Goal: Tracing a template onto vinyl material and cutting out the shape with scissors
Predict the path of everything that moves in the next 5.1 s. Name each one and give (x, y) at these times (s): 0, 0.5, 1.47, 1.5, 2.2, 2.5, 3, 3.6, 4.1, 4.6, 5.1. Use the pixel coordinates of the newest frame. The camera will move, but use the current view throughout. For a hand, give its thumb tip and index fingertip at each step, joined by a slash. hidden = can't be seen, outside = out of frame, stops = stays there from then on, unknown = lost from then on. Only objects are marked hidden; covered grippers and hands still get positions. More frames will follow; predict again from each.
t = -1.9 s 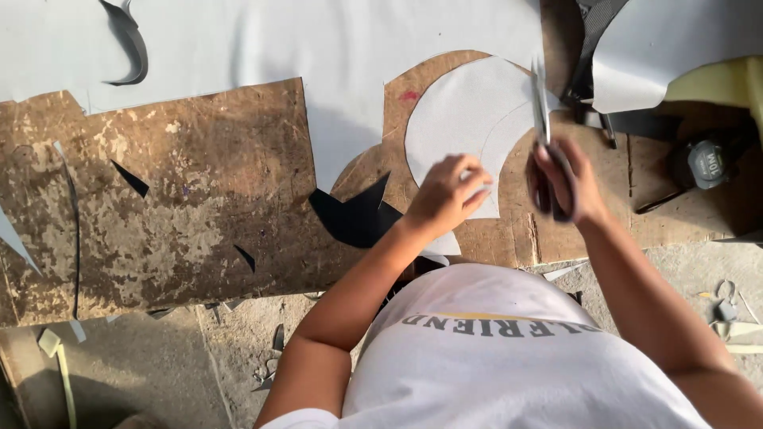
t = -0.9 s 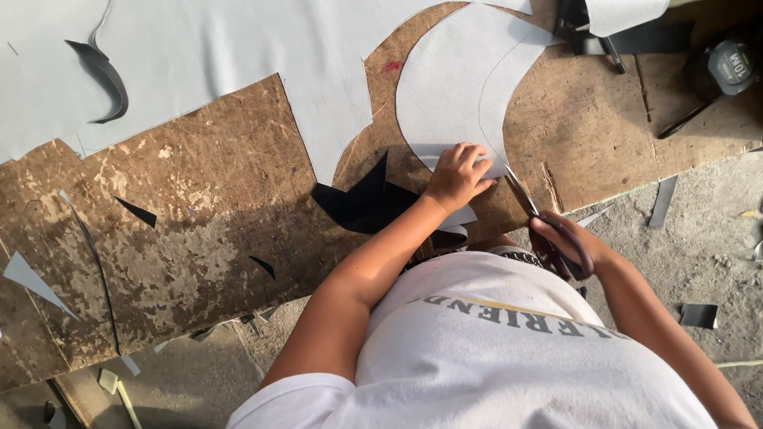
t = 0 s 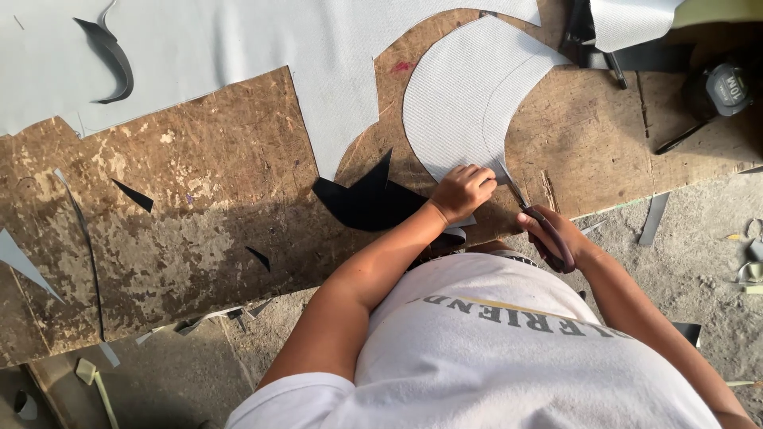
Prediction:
large scissors with dark handles: (531, 214) (520, 213) (506, 221) (506, 220) (504, 221) (504, 219) (508, 226) (496, 241) (500, 236) (495, 234) (496, 225)
curved white vinyl piece with traced line: (463, 98) (467, 122) (460, 144) (460, 143) (471, 144) (467, 143) (473, 137) (459, 135) (469, 136) (451, 127) (470, 125)
left hand: (493, 183)/(489, 185) (494, 200)/(491, 204) (498, 225)/(491, 226) (498, 227)/(491, 227) (449, 133)/(422, 111) (448, 133)/(419, 110) (448, 134)/(437, 117) (433, 171)/(403, 122) (427, 178)/(399, 137) (426, 175)/(392, 127) (445, 196)/(420, 143)
right hand: (517, 216)/(522, 227) (508, 218)/(512, 226) (496, 211)/(500, 229) (497, 211)/(501, 230) (495, 216)/(496, 235) (494, 213)/(495, 225) (500, 232)/(503, 242) (486, 272)/(485, 247) (477, 271)/(482, 236) (481, 259)/(485, 239) (480, 248)/(486, 230)

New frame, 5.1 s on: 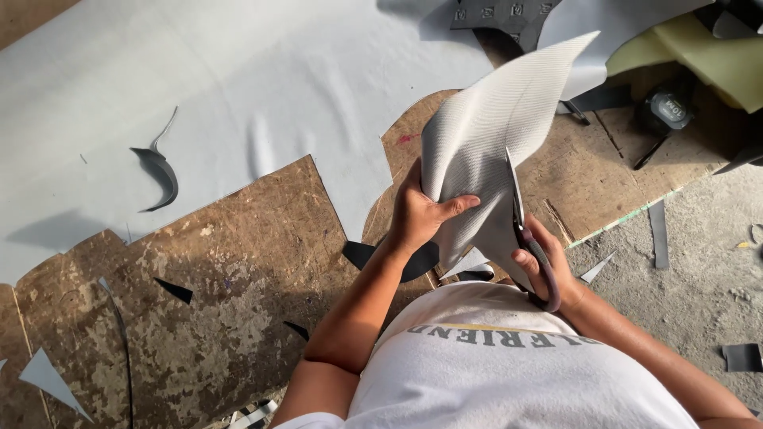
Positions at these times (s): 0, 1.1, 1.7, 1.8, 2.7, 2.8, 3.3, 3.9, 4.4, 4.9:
large scissors with dark handles: (522, 230) (641, 246) (692, 217) (690, 217) (604, 233) (602, 232) (599, 235) (605, 236) (625, 239) (660, 225)
curved white vinyl piece with traced line: (483, 143) (603, 128) (556, 140) (564, 136) (598, 139) (595, 140) (623, 148) (627, 157) (614, 191) (607, 190)
left hand: (478, 199)/(447, 164) (567, 194)/(550, 157) (530, 185)/(537, 169) (544, 179)/(542, 164) (577, 175)/(554, 141) (576, 173)/(554, 143) (598, 175)/(578, 138) (608, 185)/(590, 145) (612, 208)/(585, 162) (603, 205)/(591, 159)
right hand: (514, 251)/(514, 238) (644, 285)/(601, 243) (716, 239)/(649, 232) (708, 242)/(647, 231) (584, 243)/(577, 223) (583, 244)/(572, 226) (573, 260)/(576, 214) (593, 256)/(580, 234) (603, 255)/(599, 223) (629, 237)/(629, 205)

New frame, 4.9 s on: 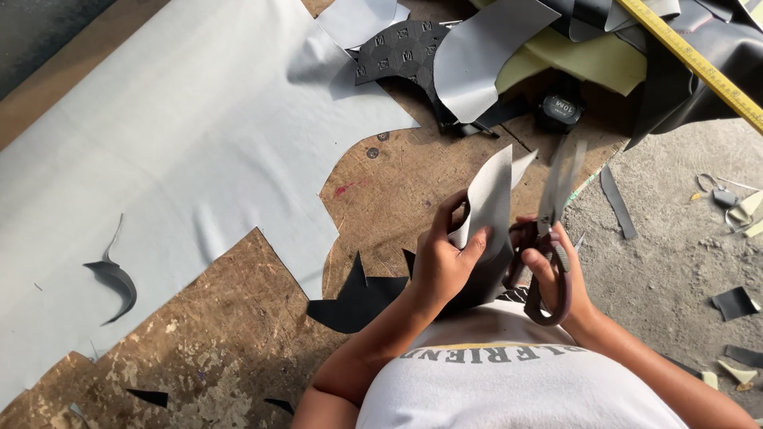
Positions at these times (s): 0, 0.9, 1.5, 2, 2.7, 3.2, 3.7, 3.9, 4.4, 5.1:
large scissors with dark handles: (547, 232) outside outside (467, 66) (398, 20) (441, 106) (462, 123) (475, 89) (473, 144) (392, 237)
curved white vinyl piece with traced line: (489, 214) (438, 170) (454, 157) (484, 167) (492, 148) hidden hidden hidden hidden (298, 358)
curved gray and black vinyl panel: (479, 57) (471, 56) (471, 54) (446, 152) (455, 144) (456, 158) (418, 133) (347, 180) (442, 161) (255, 315)
stacked white pentagonal vinyl pieces: (361, 19) (361, 19) (361, 19) (361, 19) (364, 15) (432, 89) (446, 175) (376, 229) (472, 217) (248, 372)
left hand: (490, 229)/(469, 190) (436, 156)/(428, 171) (450, 137)/(441, 130) (431, 156)/(433, 161) (439, 144)/(414, 136) (412, 136)/(422, 132) (426, 188)/(423, 201) (363, 238)/(348, 251) (445, 216)/(414, 196) (214, 347)/(182, 341)
right hand: (523, 251)/(521, 218) (534, 10)/outside (502, 11)/outside (464, 62)/(448, 59) (409, 23)/(391, 12) (446, 108)/(434, 97) (470, 148)/(452, 125) (476, 108)/(473, 87) (472, 163)/(462, 153) (390, 251)/(390, 241)

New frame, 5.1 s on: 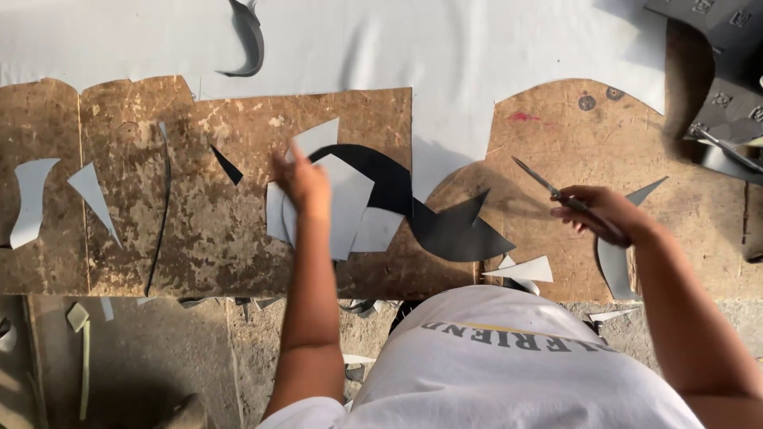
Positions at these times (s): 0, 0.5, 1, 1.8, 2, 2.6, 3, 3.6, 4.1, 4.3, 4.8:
large scissors with dark handles: (566, 200) (544, 106) (530, 86) (506, 101) (494, 105) (458, 117) (558, 122) (625, 305) (604, 302) (600, 297) (606, 302)
angular white vinyl piece with pointed tip: hidden (445, 144) (445, 134) (443, 141) (446, 142) (449, 152) (490, 169) (502, 166) (553, 206) (553, 205) (561, 222)
left hand: (321, 165)/(300, 139) (485, 165)/(468, 130) (463, 150)/(470, 136) (460, 163)/(474, 149) (461, 167)/(474, 154) (471, 174)/(480, 161) (501, 179)/(506, 148) (517, 156)/(507, 143) (546, 207)/(520, 191) (545, 223)/(510, 190) (541, 238)/(529, 203)
right hand: (555, 213)/(554, 201) (534, 121)/(534, 121) (527, 102)/(524, 102) (504, 120)/(509, 120) (490, 120)/(498, 122) (450, 139)/(465, 128) (536, 139)/(548, 132) (609, 307)/(612, 302) (590, 300)/(586, 307) (587, 292)/(578, 301) (598, 289)/(583, 309)

